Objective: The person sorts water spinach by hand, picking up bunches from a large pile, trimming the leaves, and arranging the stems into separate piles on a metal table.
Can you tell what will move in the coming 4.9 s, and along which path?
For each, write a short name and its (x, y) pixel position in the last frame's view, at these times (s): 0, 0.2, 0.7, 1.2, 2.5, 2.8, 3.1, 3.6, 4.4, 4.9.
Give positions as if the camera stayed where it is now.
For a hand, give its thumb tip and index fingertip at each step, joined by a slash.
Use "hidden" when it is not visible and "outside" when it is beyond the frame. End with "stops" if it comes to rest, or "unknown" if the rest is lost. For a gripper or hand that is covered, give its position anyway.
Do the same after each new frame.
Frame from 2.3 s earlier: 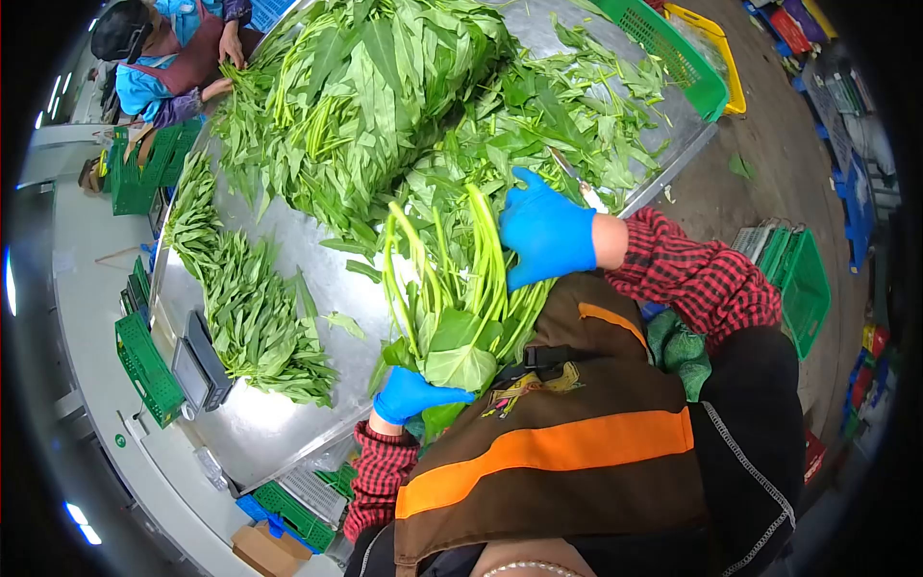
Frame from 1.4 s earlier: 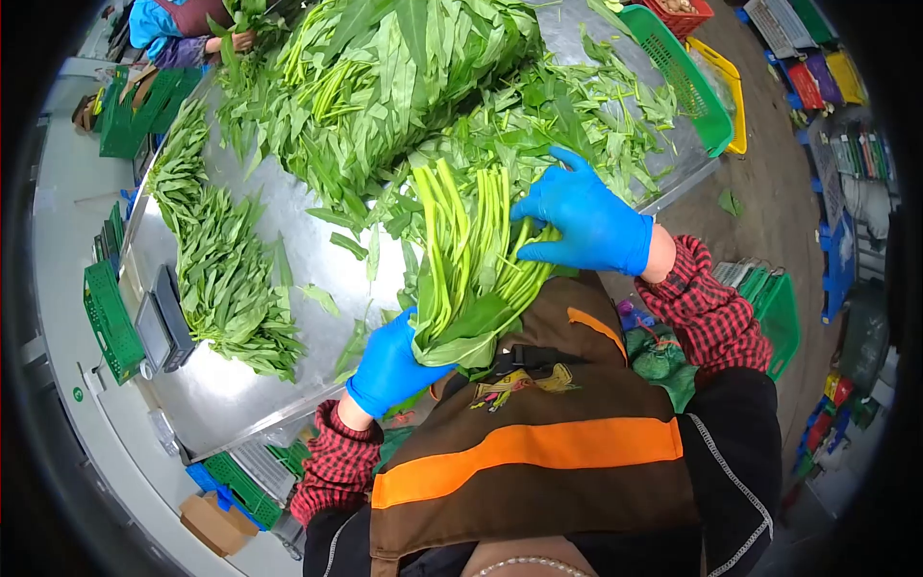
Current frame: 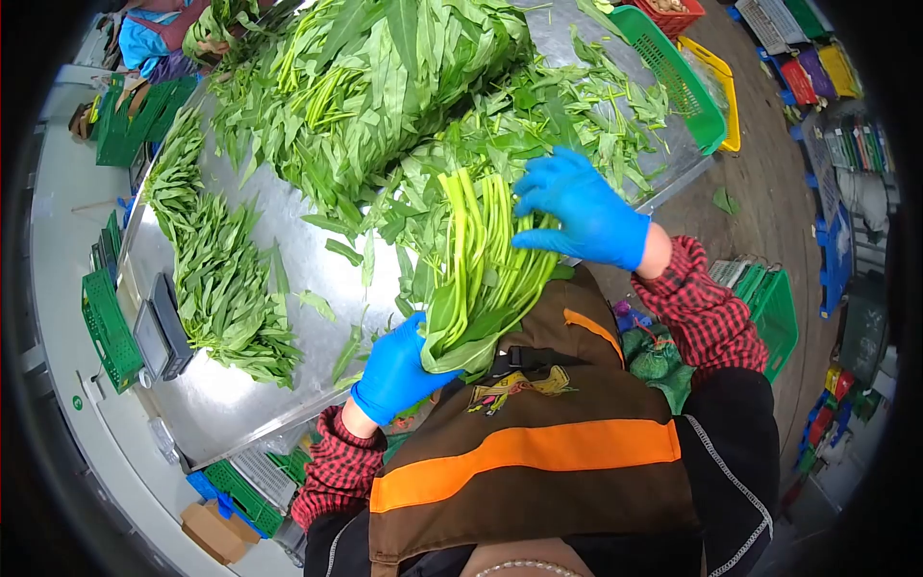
bunch of water spinach: (480, 288) (479, 297) (432, 297) (441, 296) (416, 279) (410, 272) (397, 269) (434, 290) (430, 313) (433, 318)
left hand: (462, 368)/(455, 319) (445, 364)/(454, 314) (377, 313)/(427, 284) (393, 308)/(440, 281) (358, 295)/(396, 259) (353, 290)/(391, 253) (343, 292)/(375, 249) (400, 351)/(396, 294) (394, 371)/(393, 300) (382, 385)/(392, 309)
right hand: (524, 238)/(525, 206) (518, 245)/(522, 236) (525, 163)/(539, 158) (496, 215)/(507, 214) (473, 228)/(466, 221) (504, 197)/(500, 198) (498, 164)/(484, 163) (489, 229)/(475, 200) (478, 196)/(466, 205) (453, 191)/(430, 146)

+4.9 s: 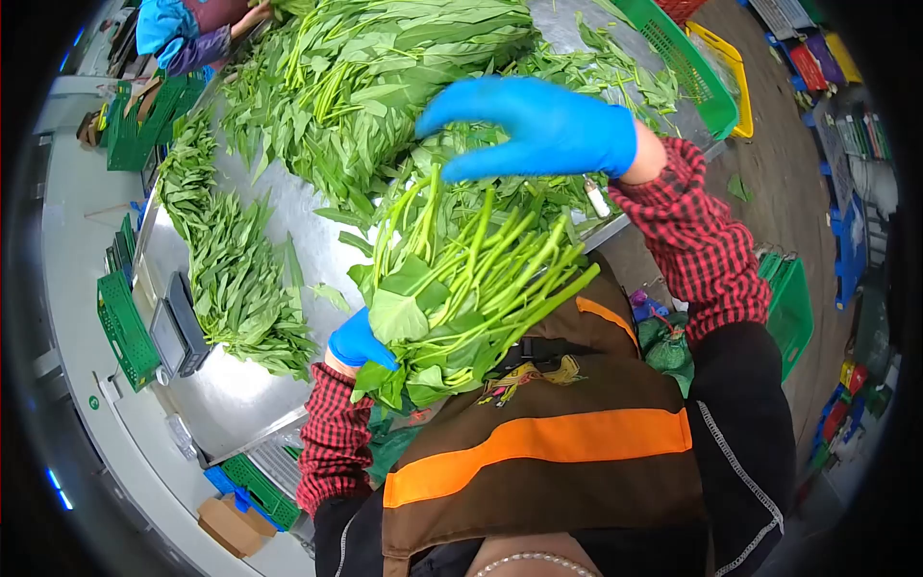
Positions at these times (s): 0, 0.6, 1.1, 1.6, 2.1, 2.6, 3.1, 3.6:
bunch of water spinach: (447, 303) (438, 307) (440, 305) (442, 305) (445, 311) (438, 312) (438, 314) (451, 337)
left hand: (396, 370)/(406, 295) (410, 377)/(393, 311) (411, 374)/(406, 305) (408, 378)/(401, 308) unknown
right hand: (457, 171)/(434, 129) (502, 259)/(492, 228) (505, 270)/(516, 254) (526, 192)/(533, 187) (530, 253)/(513, 237) (528, 200)/(525, 187) (535, 230)/(521, 221) (461, 273)/(407, 222)

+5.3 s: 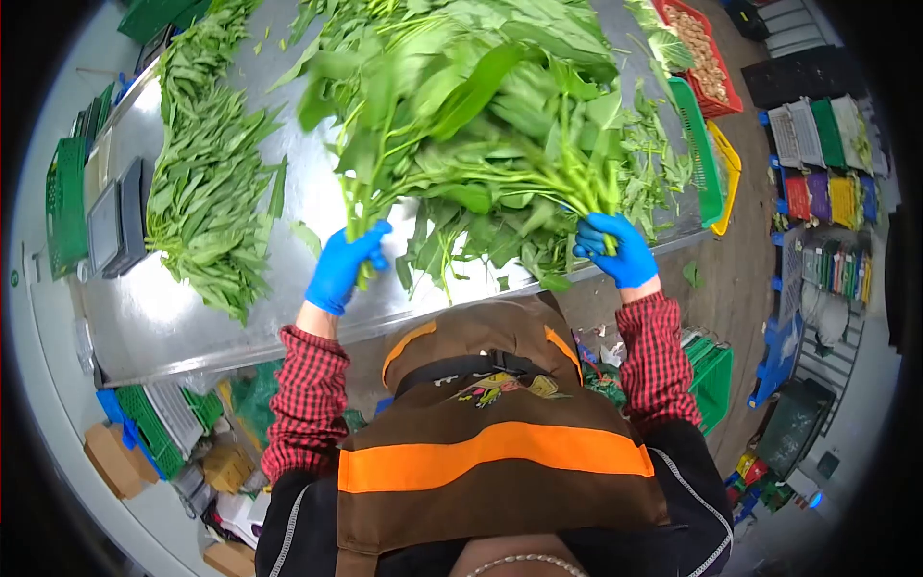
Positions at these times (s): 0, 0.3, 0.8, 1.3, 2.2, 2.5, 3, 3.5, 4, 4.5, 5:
bunch of water spinach: (476, 130) (596, 87) (412, 171) (417, 169) (426, 181) (411, 185) (395, 195) (351, 183) (139, 108) (179, 126) (192, 138)
left hand: (382, 233)/(385, 232) (356, 203)/(361, 199) (424, 241)/(445, 233) (450, 284)/(453, 247) (347, 215)/(341, 201) (326, 216)/(321, 200) (326, 223)/(319, 205) (280, 223)/(278, 201) (131, 155)/(122, 140) (154, 182)/(150, 171) (146, 177)/(139, 162)
right hand: (593, 216)/(568, 206) (581, 182)/(572, 162) (459, 246)/(469, 240) (450, 240)/(462, 237) (502, 206)/(494, 177) (493, 175)/(481, 154) (534, 154)/(500, 170) (514, 170)/(502, 170) (483, 183)/(472, 186) (434, 185)/(430, 194) (418, 138)/(419, 141)

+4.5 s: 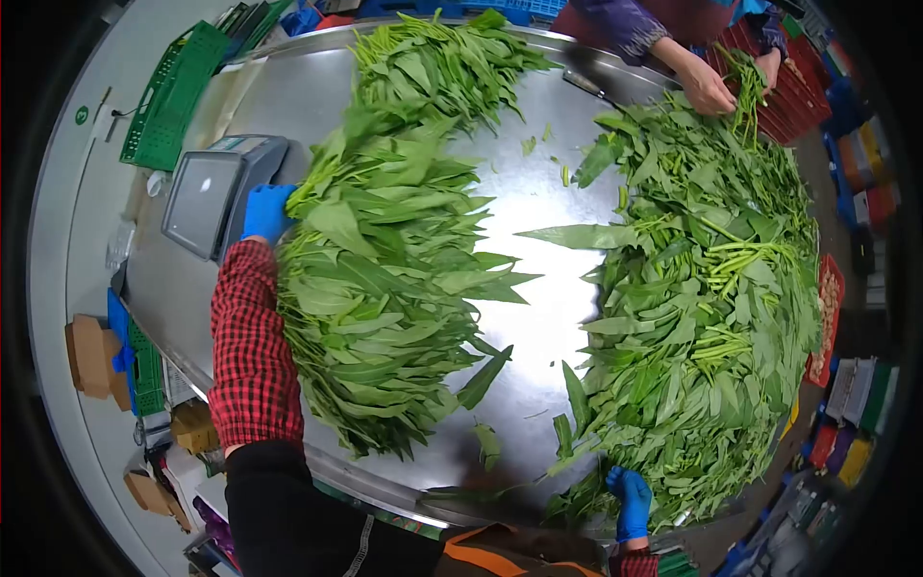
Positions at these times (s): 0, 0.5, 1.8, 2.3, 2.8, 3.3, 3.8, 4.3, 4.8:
bunch of water spinach: (382, 195) (385, 234) stops
bunch of water spinach: (736, 245) (736, 245) (726, 249) (748, 258) (772, 270) (748, 250) (731, 248) (822, 384) (593, 469)
left hand: (296, 211)/(296, 192) (289, 206)/(287, 174) (625, 438)/(630, 428) (621, 441)/(627, 431) (749, 417)/(756, 397) (720, 395)/(735, 347) (719, 397)/(737, 352) (790, 509)/(833, 442) (660, 558)/(679, 531)
right hand: (629, 473)/(618, 471) (668, 480)/(661, 468) (769, 305)/(776, 280) (741, 291)/(741, 276) (806, 335)/(816, 302) (744, 281)/(743, 268) (776, 312)/(779, 273) unknown

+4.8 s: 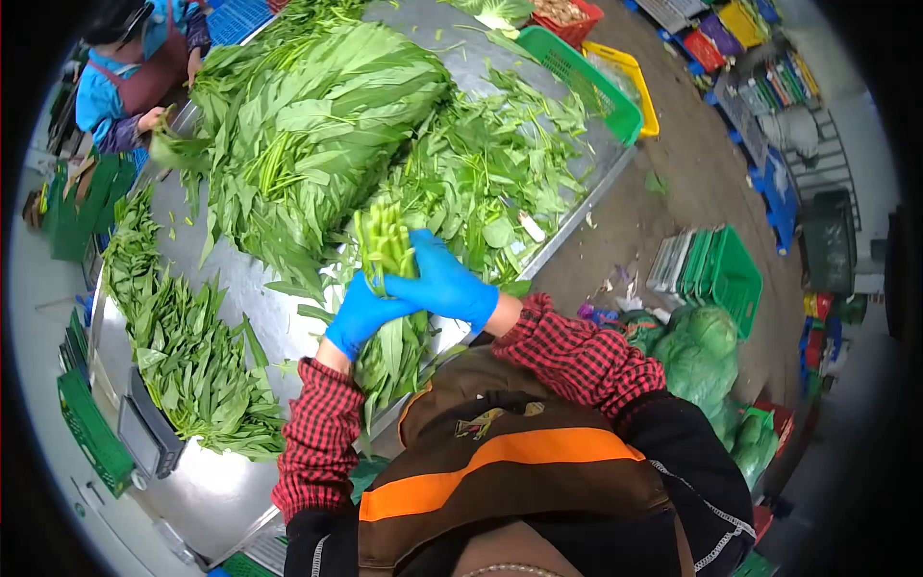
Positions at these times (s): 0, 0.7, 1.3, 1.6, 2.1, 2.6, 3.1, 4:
bunch of water spinach: (389, 303) (420, 273) (432, 243) (408, 284) (447, 258) (444, 267) (427, 311) (393, 310)
white-handled knife: (525, 221) (530, 190) (504, 218) (510, 213) (523, 204) (523, 204) (523, 204) hidden
left hand: (416, 299)/(411, 261) (447, 231)/(444, 222) (452, 234)/(431, 214) (414, 221)/(422, 216) (425, 284)/(440, 267) (450, 299)/(440, 277) (434, 377)/(422, 328) (371, 341)/(373, 318)
right hand: (392, 280)/(393, 237) (536, 215)/(542, 203) (503, 233)/(506, 224) (508, 232)/(519, 204) (459, 280)/(447, 259) (455, 280)/(442, 250) (507, 242)/(498, 236) (474, 211)/(470, 196)

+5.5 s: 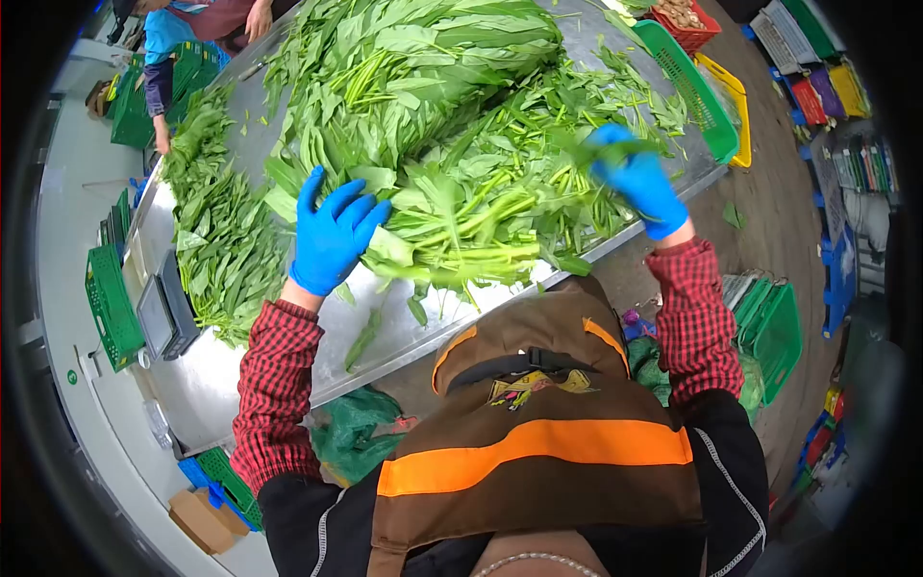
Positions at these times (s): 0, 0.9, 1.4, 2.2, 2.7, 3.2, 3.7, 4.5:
bunch of water spinach: (425, 231) (440, 230) (463, 224) (469, 276) (483, 280) (495, 280) (512, 276) (491, 272)
left hand: (369, 220)/(390, 203) (370, 216)/(392, 191) (402, 279)/(406, 238) (446, 344)/(448, 292) (454, 353)/(453, 310) (457, 351)/(457, 306) (458, 351)/(461, 315) (457, 344)/(460, 302)
right hand: (581, 174)/(571, 154) (598, 183)/(571, 178) (533, 208)/(516, 173) (551, 188)/(545, 167) (543, 226)/(547, 205) (547, 235)/(547, 218) (536, 224)/(548, 210) (557, 239)/(538, 226)

